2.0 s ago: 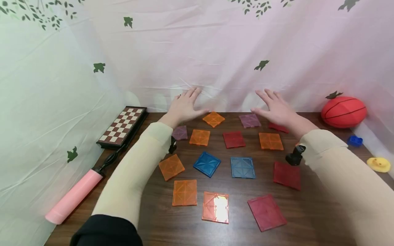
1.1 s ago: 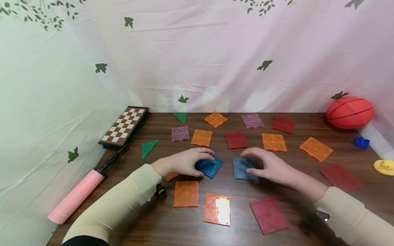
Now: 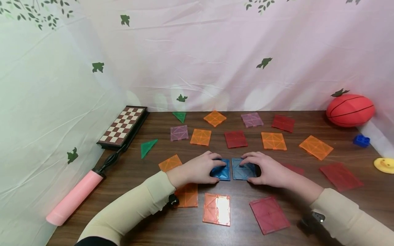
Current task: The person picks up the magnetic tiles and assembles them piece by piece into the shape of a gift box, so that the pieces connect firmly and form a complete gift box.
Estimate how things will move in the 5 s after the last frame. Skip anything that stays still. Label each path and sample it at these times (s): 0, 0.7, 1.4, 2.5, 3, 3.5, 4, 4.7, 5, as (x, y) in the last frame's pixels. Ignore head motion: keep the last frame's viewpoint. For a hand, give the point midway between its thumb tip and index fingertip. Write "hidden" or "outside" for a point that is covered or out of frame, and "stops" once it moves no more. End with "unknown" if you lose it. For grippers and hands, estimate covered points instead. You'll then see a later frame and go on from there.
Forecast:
red square tile: (236, 139) (236, 139) (235, 141) (237, 149) (236, 149) (236, 149) (237, 149) stops
orange square tile: (201, 137) (201, 137) (201, 137) (201, 137) (206, 139) (217, 147) stops
left hand: (226, 174) (227, 175) (227, 174) (216, 147) (210, 141) (221, 149) (225, 150) (229, 160) (233, 170)
right hand: (247, 174) (244, 149) (240, 144) (242, 165) unknown

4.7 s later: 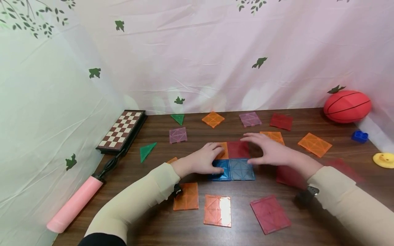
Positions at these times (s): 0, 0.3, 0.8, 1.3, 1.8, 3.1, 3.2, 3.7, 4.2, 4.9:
orange square tile: (274, 137) (269, 139) (263, 145) (258, 149) stops
red square tile: (290, 176) (290, 176) (290, 176) (290, 176) (290, 176) (262, 172) (262, 172) (261, 170) stops
orange square tile: (172, 161) (172, 161) (172, 161) (172, 161) (172, 161) (172, 161) (172, 161) (172, 161) (172, 169) (195, 153)
left hand: (228, 160) (232, 170) (232, 171) (232, 171) (232, 171) (232, 171) (232, 171) (208, 153) (177, 170) (199, 155)
right hand: (248, 152) (267, 140) (267, 148) (261, 152) (281, 161) (264, 174) (263, 173) (259, 165) stops

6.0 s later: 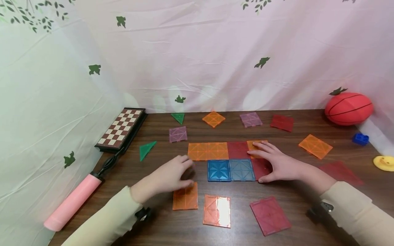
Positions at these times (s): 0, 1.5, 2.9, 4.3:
orange square tile: (185, 197) (201, 172) (202, 172) hidden
purple square tile: (251, 120) (251, 120) (237, 128) hidden
left hand: (196, 176) (210, 172) (215, 172) unknown
right hand: (257, 167) (256, 167) (243, 133) (218, 132)

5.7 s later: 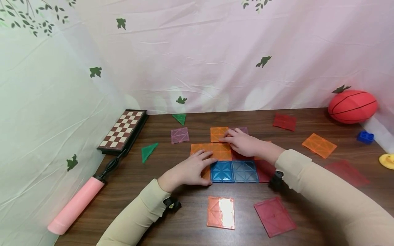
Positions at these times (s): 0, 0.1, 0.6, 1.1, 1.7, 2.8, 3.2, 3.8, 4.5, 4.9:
red square tile: (275, 217) (275, 217) (275, 217) (275, 217) (280, 217) (254, 196) stops
orange square tile: (220, 213) (220, 213) (220, 213) (220, 213) (220, 213) (220, 213) (225, 212) (229, 197) (234, 203) (236, 201)
right hand: (228, 144) (228, 145) (236, 150) (263, 169) (263, 170) (263, 169) (262, 169) (263, 169) (274, 158) (277, 153)

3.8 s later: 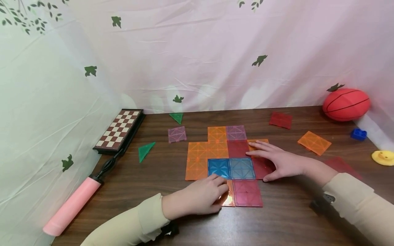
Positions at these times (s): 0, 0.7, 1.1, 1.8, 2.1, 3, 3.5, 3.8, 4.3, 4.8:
red square tile: (263, 167) (264, 168) (266, 166) (261, 164) (258, 161) stops
orange square tile: (198, 150) (198, 150) (198, 150) (198, 150) (198, 150) (198, 150) (196, 148) (198, 145) (203, 141) (206, 140)
orange square tile: (196, 169) (196, 169) (196, 169) (196, 169) (196, 169) (196, 169) (196, 167) (197, 165) (204, 160) (206, 159)
red square tile: (248, 193) (248, 193) (250, 191) (253, 181) (252, 176) (247, 175) stops
orange square tile: (227, 195) (232, 201) (233, 199) hidden hidden (220, 175) stops
left hand: (230, 200) (242, 194) (243, 194) (249, 186) (248, 178) (189, 145) (187, 146) (191, 146) (205, 148) (208, 158)
right hand: (259, 167) (270, 156) (274, 151) (263, 143) (261, 142) (257, 137) (257, 138) (257, 138) (257, 139) (259, 132)

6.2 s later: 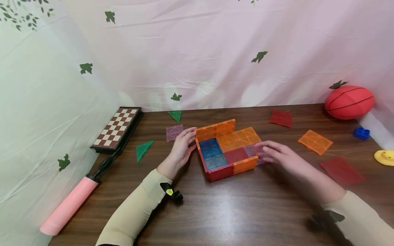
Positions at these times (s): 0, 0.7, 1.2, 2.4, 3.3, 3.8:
red square tile: (281, 118) (281, 118) (281, 118) (279, 116) (260, 109) (219, 119)
left hand: (199, 131) (202, 145) stops
right hand: (263, 147) (265, 133) (267, 136) (277, 115) (261, 110) (219, 120)

